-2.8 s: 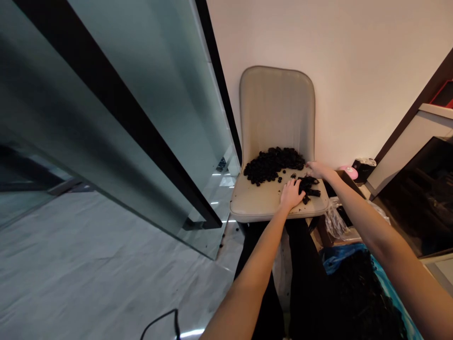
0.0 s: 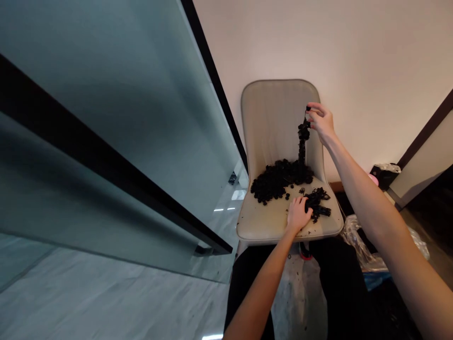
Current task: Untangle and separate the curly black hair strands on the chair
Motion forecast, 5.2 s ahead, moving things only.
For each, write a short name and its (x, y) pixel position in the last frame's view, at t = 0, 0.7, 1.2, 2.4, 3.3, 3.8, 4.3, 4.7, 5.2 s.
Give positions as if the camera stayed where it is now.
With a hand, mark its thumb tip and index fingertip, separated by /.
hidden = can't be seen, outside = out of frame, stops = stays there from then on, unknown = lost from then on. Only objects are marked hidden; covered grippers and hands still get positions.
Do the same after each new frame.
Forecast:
curly black hair strand bundle: (303, 144) (305, 150) (296, 175) (291, 204) (288, 206) (284, 210) (285, 210) (286, 209) (286, 204)
left hand: (310, 207)/(309, 199) (300, 186)/(296, 175) (296, 188)/(299, 191) (287, 190)/(287, 192) (276, 182)/(275, 196) (272, 183)/(277, 181) (269, 180)/(274, 186) (249, 176)/(250, 178) (272, 179)/(273, 177)
right hand: (308, 107)/(306, 106) (310, 112)/(310, 113) (299, 144)/(296, 146) (283, 189)/(290, 200) (289, 188)/(289, 199) (283, 191)/(283, 198) (282, 194)/(284, 196) (288, 191)/(290, 194) (289, 186)/(290, 189)

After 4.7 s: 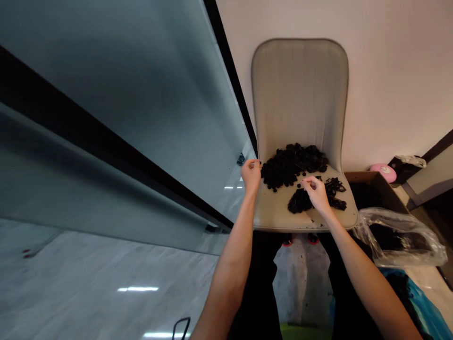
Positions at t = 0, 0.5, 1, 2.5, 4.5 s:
curly black hair strand bundle: (299, 199) (298, 194) (307, 188) (304, 183) (309, 190)
left hand: (259, 159)/(261, 161) (283, 164)/(285, 162) (307, 183)/(308, 177) (296, 171)/(297, 167) (302, 169)/(303, 176)
right hand: (302, 180)/(303, 184) (304, 175)/(303, 178) (318, 168)/(316, 171) (316, 168)/(306, 172) (317, 177)/(321, 174)

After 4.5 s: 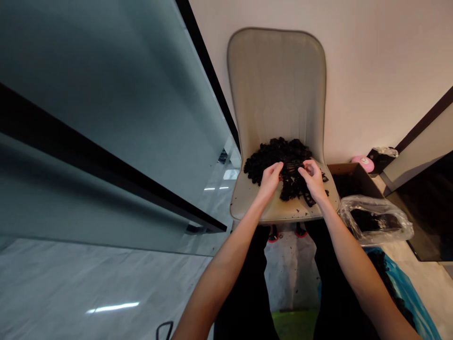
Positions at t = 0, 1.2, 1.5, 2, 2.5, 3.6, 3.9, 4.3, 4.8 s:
curly black hair strand bundle: (292, 181) (292, 189) (291, 192) (295, 187) (296, 188) (295, 193) stops
left hand: (283, 161)/(285, 169) (290, 165)/(288, 173) (298, 174)/(290, 176) (294, 167)/(288, 174) (293, 166)/(292, 166) (291, 163)/(286, 175) (283, 162)/(283, 175) (298, 176)/(293, 176) (291, 173)/(294, 172)
right hand: (298, 168)/(303, 165) (291, 170)/(291, 180) (289, 174)/(288, 183) (294, 168)/(291, 178) (298, 168)/(296, 170) (292, 167)/(294, 182) (289, 170)/(292, 183) (298, 167)/(300, 179) (294, 169)/(299, 181)

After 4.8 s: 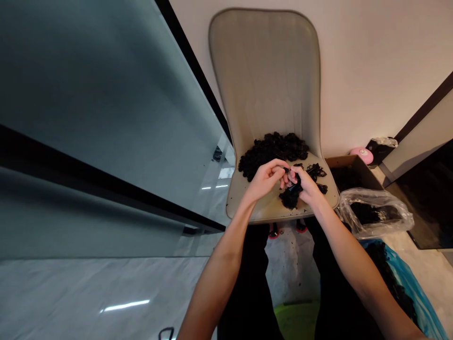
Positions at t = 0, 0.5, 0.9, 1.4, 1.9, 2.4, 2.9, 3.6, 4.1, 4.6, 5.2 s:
left hand: (285, 170)/(289, 169) (286, 174)/(286, 171) (281, 166)/(273, 167) (277, 163)/(276, 160) (260, 154)/(267, 155) (264, 158)/(263, 163) (257, 163)/(256, 161) (292, 175)/(286, 179) (288, 170)/(285, 177) (290, 172)/(284, 179) (291, 173)/(284, 182)
right hand: (289, 166)/(295, 178) (288, 167)/(295, 178) (282, 168)/(290, 179) (294, 162)/(298, 176) (291, 163)/(289, 176) (292, 162)/(288, 176) (289, 171)/(287, 172) (291, 166)/(290, 167) (297, 160)/(285, 169) (292, 163)/(288, 177) (290, 163)/(287, 182)

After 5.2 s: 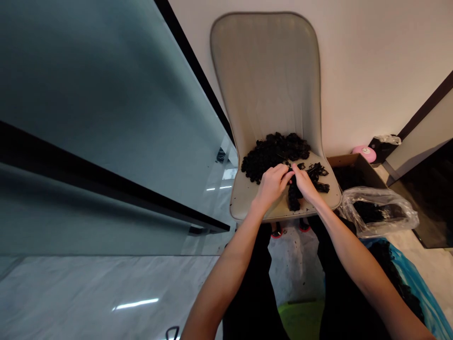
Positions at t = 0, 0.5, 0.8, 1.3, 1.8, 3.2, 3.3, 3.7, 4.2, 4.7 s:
left hand: (293, 173)/(287, 181) (291, 169)/(284, 181) (293, 176)/(280, 185) (295, 174)/(293, 186) (291, 168)/(288, 176) (290, 180)/(291, 178) (292, 176)/(293, 181) (271, 157)/(276, 161) (253, 159)/(253, 157) (271, 156)/(274, 155)
right hand: (292, 163)/(289, 181) (289, 167)/(292, 186) (283, 174)/(291, 192) (286, 169)/(291, 189) (292, 162)/(293, 183) (289, 168)/(293, 180) (289, 166)/(293, 179) (288, 164)/(288, 180) (281, 159)/(283, 176) unknown

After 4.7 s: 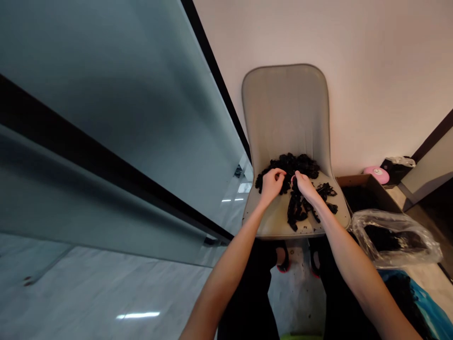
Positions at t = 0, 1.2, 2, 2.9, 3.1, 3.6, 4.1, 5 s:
curly black hair strand bundle: hidden (290, 204) (299, 207) (307, 211) (305, 210) (303, 207) (309, 207) (305, 207)
left hand: (282, 175)/(285, 175) (294, 182)/(286, 181) (292, 181)/(287, 190) (293, 176)/(289, 187) (292, 172)/(287, 188) (286, 168)/(289, 180) (295, 183)/(294, 180) (298, 181)/(291, 186)

